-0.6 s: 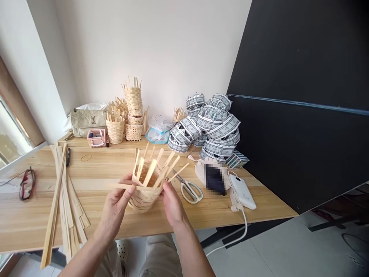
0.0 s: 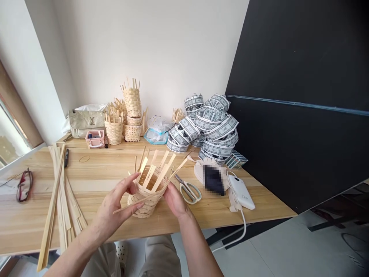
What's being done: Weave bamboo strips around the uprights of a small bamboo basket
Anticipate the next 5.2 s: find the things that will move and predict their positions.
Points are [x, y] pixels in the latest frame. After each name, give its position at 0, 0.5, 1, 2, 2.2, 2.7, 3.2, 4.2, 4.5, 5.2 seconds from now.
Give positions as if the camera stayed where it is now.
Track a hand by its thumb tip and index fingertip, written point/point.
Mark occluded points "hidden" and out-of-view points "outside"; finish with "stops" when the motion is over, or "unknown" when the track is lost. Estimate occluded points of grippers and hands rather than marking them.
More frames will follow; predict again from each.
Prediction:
small unfinished bamboo basket: [146, 196] [152, 191] [151, 189] [151, 186] [151, 185] [150, 183] [150, 185] [151, 183] [151, 183] [149, 180]
left hand: [142, 204]/[140, 174] [139, 214]/[145, 182] [140, 209]/[149, 191] [134, 192]/[138, 194] [137, 197]/[138, 201] [139, 201]/[138, 193] [139, 184]/[136, 188] [141, 179]/[137, 187] [143, 182]/[143, 187] [123, 199]/[126, 192]
right hand: [167, 176]/[154, 170] [168, 177]/[159, 168] [165, 204]/[159, 200] [149, 204]/[145, 206] [152, 200]/[147, 202] [154, 196]/[142, 189] [155, 189]/[145, 188] [155, 184]/[162, 167] [159, 182]/[163, 165] [157, 178]/[165, 166]

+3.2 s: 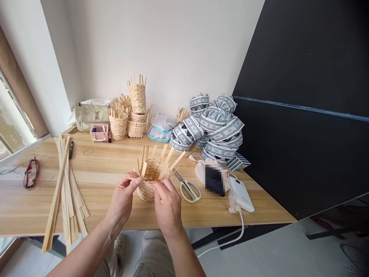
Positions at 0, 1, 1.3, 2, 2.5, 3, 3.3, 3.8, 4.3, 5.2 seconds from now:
bundle of loose bamboo strips: [65, 191] [65, 191] [65, 191] [65, 191] [65, 191] [65, 191] [65, 191] [65, 191] [65, 191] [59, 200]
left hand: [142, 178]/[138, 182] [143, 174]/[139, 182] [145, 176]/[145, 182] [125, 192]/[128, 185] [118, 170]/[123, 161] [141, 158]/[148, 151] [141, 157]/[147, 152] [142, 157]/[149, 154] [40, 204]/[39, 211] [43, 237]/[37, 260]
right hand: [156, 184]/[147, 183] [157, 179]/[164, 164] [161, 178]/[165, 162] [158, 174]/[167, 163] [165, 171]/[168, 160] [169, 160]/[163, 153] [166, 162]/[162, 154] [166, 161]/[160, 155] [141, 221]/[144, 229] [73, 236]/[66, 252]

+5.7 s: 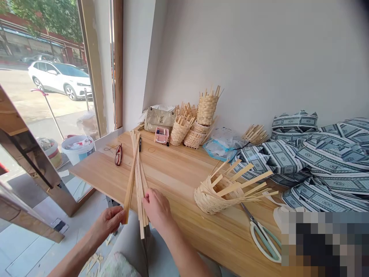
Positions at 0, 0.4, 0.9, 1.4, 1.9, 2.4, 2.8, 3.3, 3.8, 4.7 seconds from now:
long bamboo weaving strip: hidden hidden hidden hidden hidden [135, 182] [142, 184] [142, 188] [142, 191] [140, 187]
left hand: [131, 209]/[123, 225] [123, 204]/[128, 206] [129, 213]/[132, 210] [127, 210]/[126, 212] [126, 204]/[122, 203] [127, 199]/[123, 200] [130, 204]/[127, 201] [141, 196]/[138, 202] [145, 193]/[137, 204] [149, 194]/[142, 198]
right hand: [146, 198]/[144, 199] [144, 194]/[143, 197] [146, 194]/[143, 196] [131, 205]/[130, 204] [129, 203]/[127, 207] [131, 199]/[132, 205] [141, 196]/[143, 204] [137, 207]/[143, 212] [150, 201]/[142, 213] [140, 207]/[142, 201]

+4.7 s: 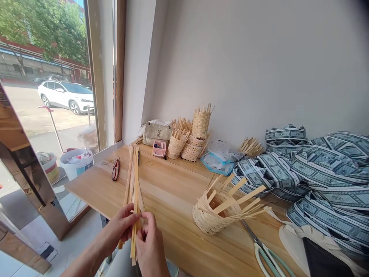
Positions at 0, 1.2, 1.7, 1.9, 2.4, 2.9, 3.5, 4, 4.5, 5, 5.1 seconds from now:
small unfinished bamboo basket: [213, 213] [213, 213] [213, 213] [213, 213] [213, 213] [213, 213] [215, 220] [216, 237] [215, 243] stops
long bamboo weaving strip: [136, 203] [122, 179] [167, 188] [292, 196] outside outside [253, 250] [304, 265] [294, 259] [276, 252] [277, 253]
bundle of loose bamboo strips: [131, 192] [131, 195] [144, 190] stops
left hand: [144, 211]/[138, 215] [123, 220]/[127, 214] unknown
right hand: [135, 226]/[137, 219] [137, 229]/[134, 211] [167, 213]/[159, 196] [241, 241]/[202, 211] outside [311, 276]/[296, 261] [242, 222]/[237, 212] [310, 271]/[282, 247] [292, 258]/[268, 238] [275, 250]/[254, 230] [274, 244]/[256, 234]

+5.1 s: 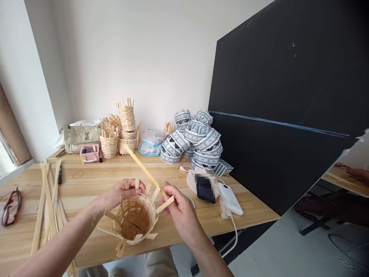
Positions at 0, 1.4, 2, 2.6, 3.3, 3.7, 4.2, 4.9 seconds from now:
small unfinished bamboo basket: [135, 219] [130, 226] [130, 226] [137, 223] [135, 222] [135, 218] [132, 207] [124, 193]
long bamboo weaving strip: [167, 199] [172, 211] [173, 214] [178, 214] [175, 214] [170, 207] [166, 214] [158, 236]
left hand: [144, 191]/[143, 195] [126, 176]/[135, 181] [117, 253]/[123, 210] [136, 241]/[132, 208] [118, 235]/[104, 213] [133, 226]/[115, 203] [130, 211]/[115, 191] [133, 209]/[134, 187]
right hand: [165, 194]/[157, 194] [170, 207]/[154, 195] [167, 209]/[152, 200] [162, 205]/[155, 206] [165, 204]/[155, 206] [165, 204]/[157, 204] [156, 201]/[148, 199] [136, 192]/[135, 185]

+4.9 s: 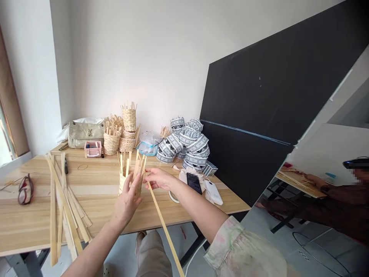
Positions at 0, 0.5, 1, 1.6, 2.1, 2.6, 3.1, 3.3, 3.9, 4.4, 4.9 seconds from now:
small unfinished bamboo basket: [130, 181] [128, 183] [128, 194] [139, 197] [140, 196] [143, 197] [143, 198] stops
long bamboo weaving strip: [159, 212] [83, 223] [70, 189] [94, 174] [109, 171] [102, 170] [97, 178] [101, 198] [101, 125] [132, 131] [89, 133]
left hand: [138, 194]/[140, 175] [138, 180]/[138, 174] [118, 177]/[118, 172] [125, 174]/[128, 174] [125, 173]/[129, 172] [132, 175]/[134, 175] [139, 183]/[141, 172] [140, 181]/[142, 172] [141, 179]/[141, 179] [139, 179]/[138, 180] [138, 174]/[138, 181]
right hand: [142, 179]/[141, 174] [136, 173]/[139, 173] [153, 179]/[152, 170] [159, 178]/[157, 168] [158, 181]/[154, 182] [157, 180]/[151, 178] [149, 180]/[148, 182] [146, 181]/[148, 184] [152, 177]/[150, 183] stops

